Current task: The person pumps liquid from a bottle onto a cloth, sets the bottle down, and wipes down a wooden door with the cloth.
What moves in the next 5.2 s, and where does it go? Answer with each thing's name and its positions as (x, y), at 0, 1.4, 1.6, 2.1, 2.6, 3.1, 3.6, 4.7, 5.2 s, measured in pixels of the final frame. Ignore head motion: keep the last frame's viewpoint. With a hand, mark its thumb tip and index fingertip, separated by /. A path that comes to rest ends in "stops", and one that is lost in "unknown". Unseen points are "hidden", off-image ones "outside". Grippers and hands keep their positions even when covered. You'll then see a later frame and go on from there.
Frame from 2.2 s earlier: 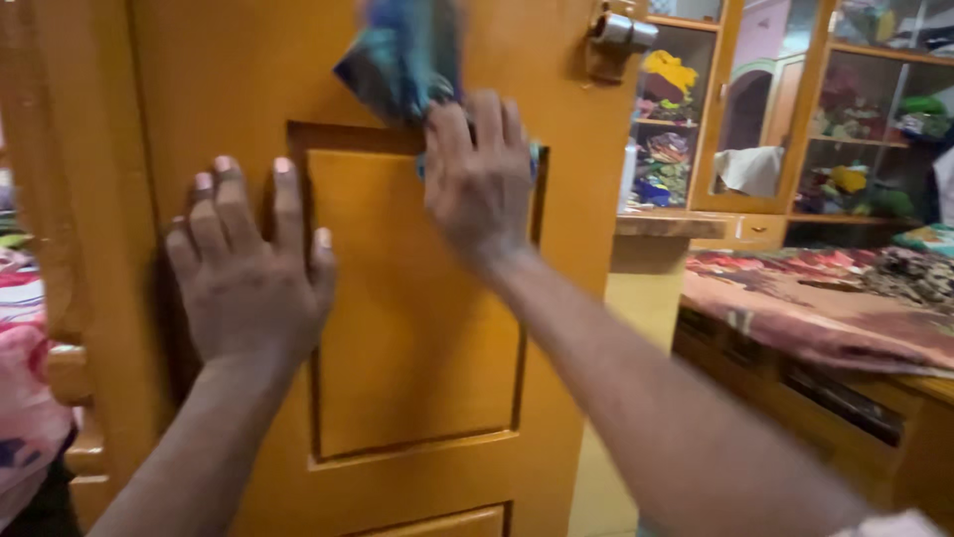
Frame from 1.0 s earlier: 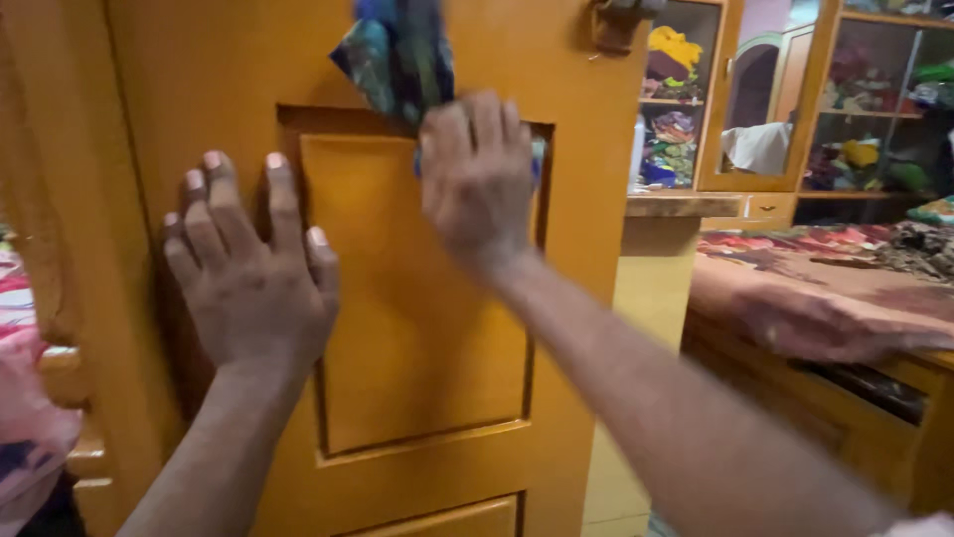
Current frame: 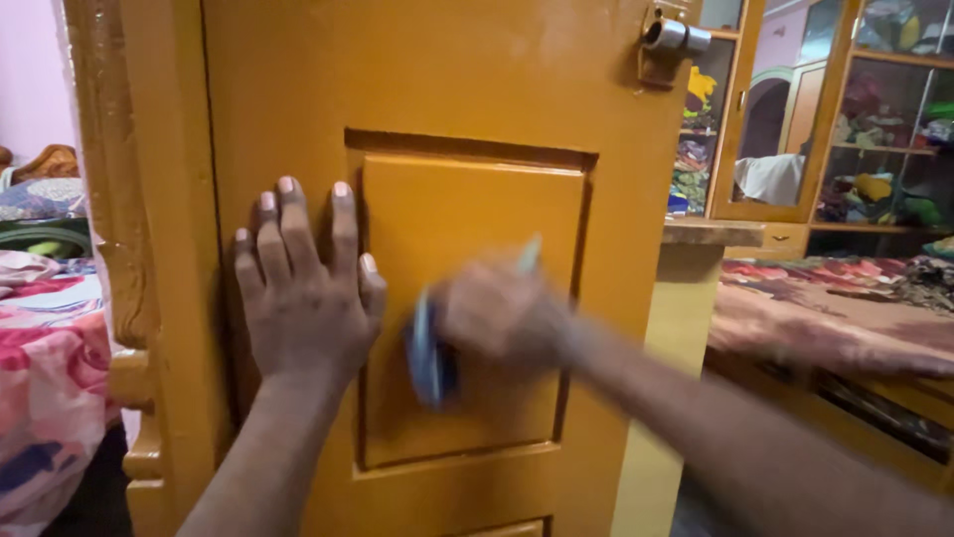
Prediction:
blue patterned cloth: (441, 336) (392, 56) (402, 258) (495, 67) (520, 116) (484, 292) (477, 444) (600, 185) (573, 343)
left hand: (357, 259)/(333, 187) (319, 253)/(308, 202) (313, 251)/(305, 201) (311, 250)/(306, 202) (315, 230)/(299, 200) (414, 207)/(370, 132) (406, 215)/(364, 147) (425, 215)/(380, 149) (425, 218)/(375, 152)
right hand: (453, 314)/(455, 316) (406, 87)/(430, 80) (390, 311)/(385, 299) (478, 140)/(493, 132) (519, 171)/(535, 156) (512, 299)/(496, 273) (480, 444)/(464, 426) (567, 230)/(591, 234) (597, 366)/(587, 355)

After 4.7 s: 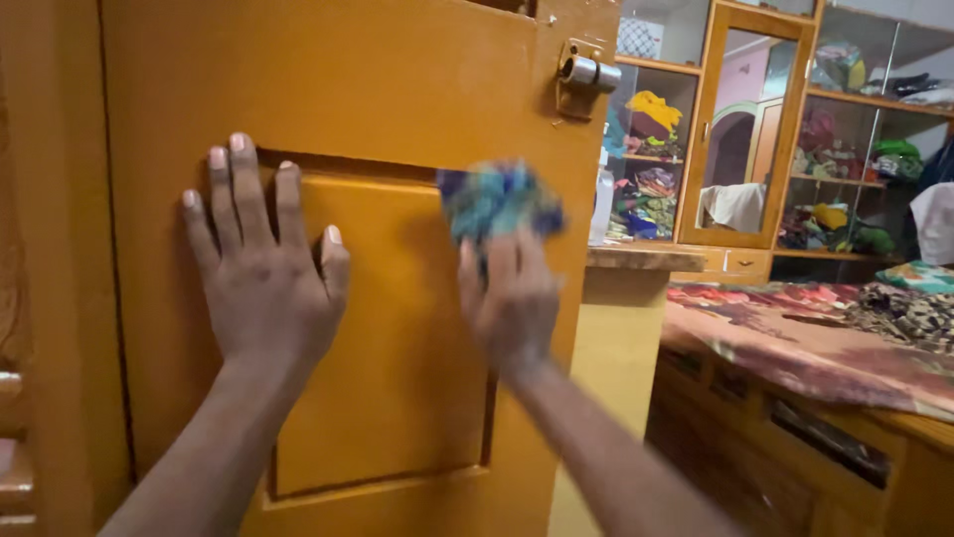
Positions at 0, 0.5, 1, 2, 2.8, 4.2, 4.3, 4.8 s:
blue patterned cloth: (499, 206) (481, 362) (508, 391) (524, 295) (545, 163) (515, 490) (497, 519) outside
left hand: (320, 230)/(274, 164) (319, 234)/(269, 167) (336, 244)/(280, 178) (434, 274)/(414, 214) (443, 248)/(416, 205) (417, 447)/(393, 377) (406, 504)/(387, 430) outside
right hand: (468, 249)/(491, 254) (504, 385)/(494, 374) (501, 396)/(499, 373) (522, 324)/(519, 292) (531, 186)/(542, 168) (494, 499)/(502, 504) (481, 527)/(488, 527) outside

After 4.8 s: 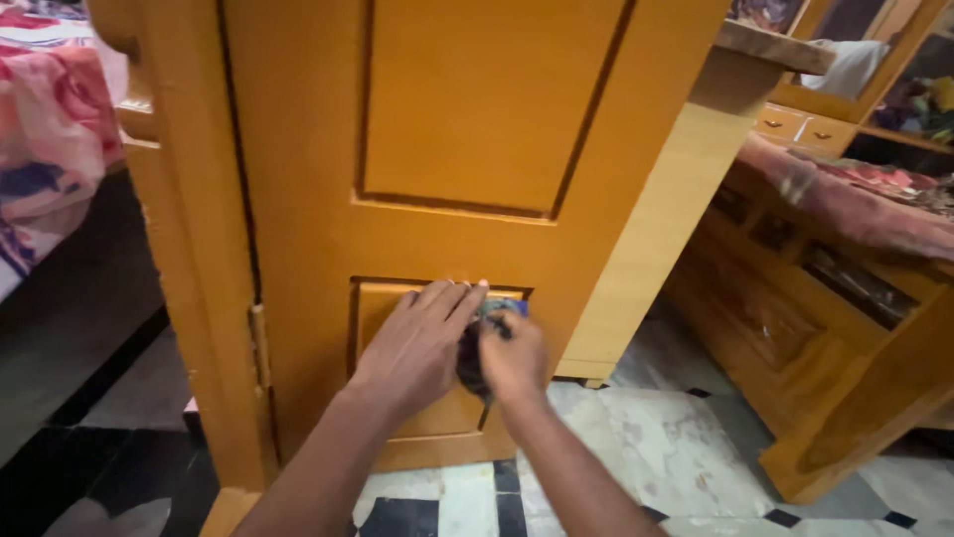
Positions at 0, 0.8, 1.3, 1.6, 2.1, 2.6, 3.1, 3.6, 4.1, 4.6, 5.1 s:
blue patterned cloth: (489, 334) (537, 244) (534, 275) (426, 263) (538, 250) (571, 255) (492, 246) (416, 247) (402, 259) (516, 252) (604, 252)
left hand: (440, 347)/(470, 283) (381, 212)/(384, 170) (371, 237)/(390, 210) (369, 242)/(389, 209) (356, 233)/(376, 204) (352, 231)/(372, 203) (355, 245)/(374, 211) (367, 248)/(384, 212) (358, 247)/(377, 209) (355, 234)/(371, 206) (353, 240)/(377, 214)
right hand: (481, 326)/(487, 320) (510, 249)/(535, 216) (501, 296)/(513, 265) (380, 299)/(389, 264) (505, 257)/(517, 233) (531, 264)/(542, 238) (473, 276)/(489, 234) (392, 286)/(403, 251) (392, 278)/(395, 251) (472, 261)/(485, 246) (585, 243)/(608, 237)

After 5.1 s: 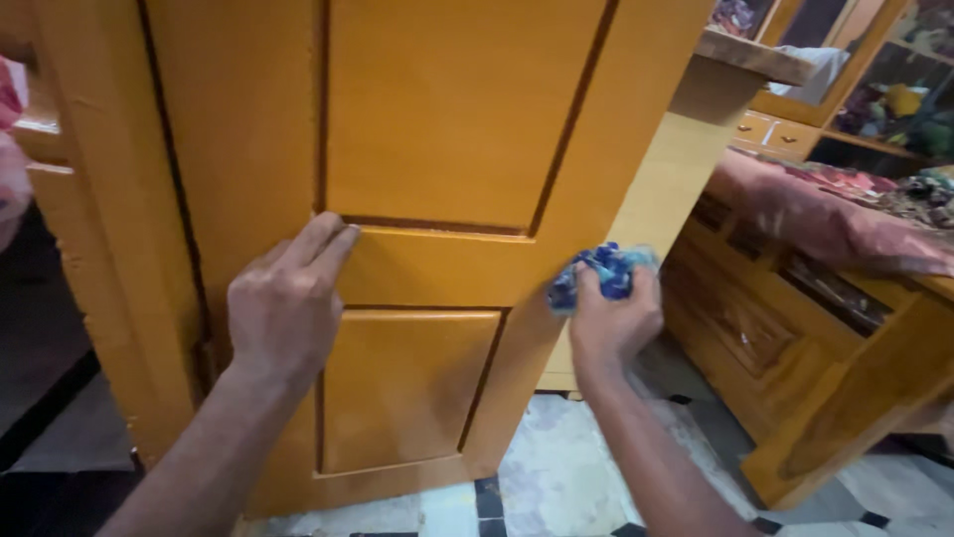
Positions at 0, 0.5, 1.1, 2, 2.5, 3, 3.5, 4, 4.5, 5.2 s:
blue patterned cloth: (599, 274) (525, 258) (470, 270) (474, 316) (483, 328) (478, 330) (454, 342) (463, 63) (503, 18) (541, 14)
left hand: (320, 262)/(348, 232) (314, 258)/(340, 237) (319, 262)/(343, 231) (367, 352)/(382, 314) (375, 346)/(390, 331) (376, 348)/(384, 331) (388, 371)/(382, 334) (372, 232)/(382, 178) (371, 77)/outside outside
right hand: (578, 265)/(603, 259) (503, 282)/(519, 248) (447, 317)/(454, 277) (456, 338)/(469, 315) (468, 360)/(471, 335) (460, 361)/(471, 337) (449, 364)/(457, 332) (434, 97)/(449, 33) (518, 92)/(497, 40) (495, 106)/(491, 7)

